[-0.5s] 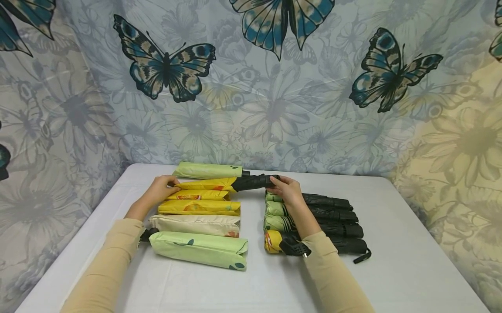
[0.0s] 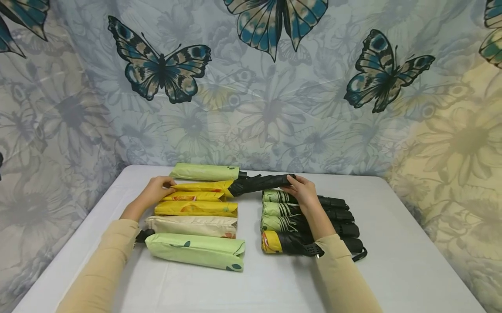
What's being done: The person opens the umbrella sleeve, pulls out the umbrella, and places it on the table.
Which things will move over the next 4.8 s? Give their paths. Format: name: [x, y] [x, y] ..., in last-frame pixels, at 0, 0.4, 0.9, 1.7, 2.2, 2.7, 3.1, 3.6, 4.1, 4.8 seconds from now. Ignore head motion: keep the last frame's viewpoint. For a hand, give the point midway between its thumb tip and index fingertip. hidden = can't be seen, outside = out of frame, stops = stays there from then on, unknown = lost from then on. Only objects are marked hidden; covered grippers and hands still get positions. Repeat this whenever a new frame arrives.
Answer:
black umbrella with yellow-orange trim: [257, 183] [262, 183] [268, 182] [275, 173] [294, 174] [295, 183] [297, 183] [301, 186] stops
right hand: [298, 175] [303, 175] [316, 172] [328, 168] [346, 168] [344, 175] [345, 174] [348, 180] [344, 183] [342, 184]

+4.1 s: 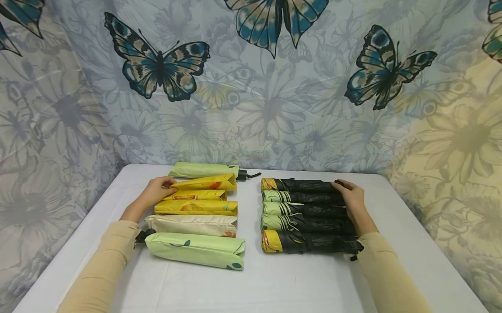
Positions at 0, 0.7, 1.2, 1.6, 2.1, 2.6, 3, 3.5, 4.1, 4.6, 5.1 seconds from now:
left hand: [183, 187] [183, 187] [184, 185] [182, 172] [179, 165] [183, 159] [188, 162] [188, 163] [189, 166] [187, 168] [185, 170]
right hand: [344, 181] [343, 182] [342, 180] [338, 170] [316, 164] [298, 164] [282, 165] unknown

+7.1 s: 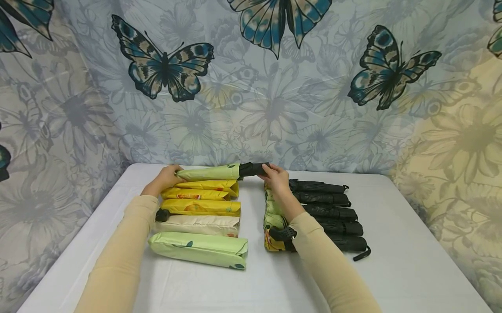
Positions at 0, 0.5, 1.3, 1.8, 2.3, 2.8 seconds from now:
black umbrella with yellow trim: [251, 170] [255, 169] [266, 171] [280, 169] [298, 172] [303, 174]
right hand: [273, 164] [286, 162] [306, 161] [327, 162] [344, 167] [351, 168]

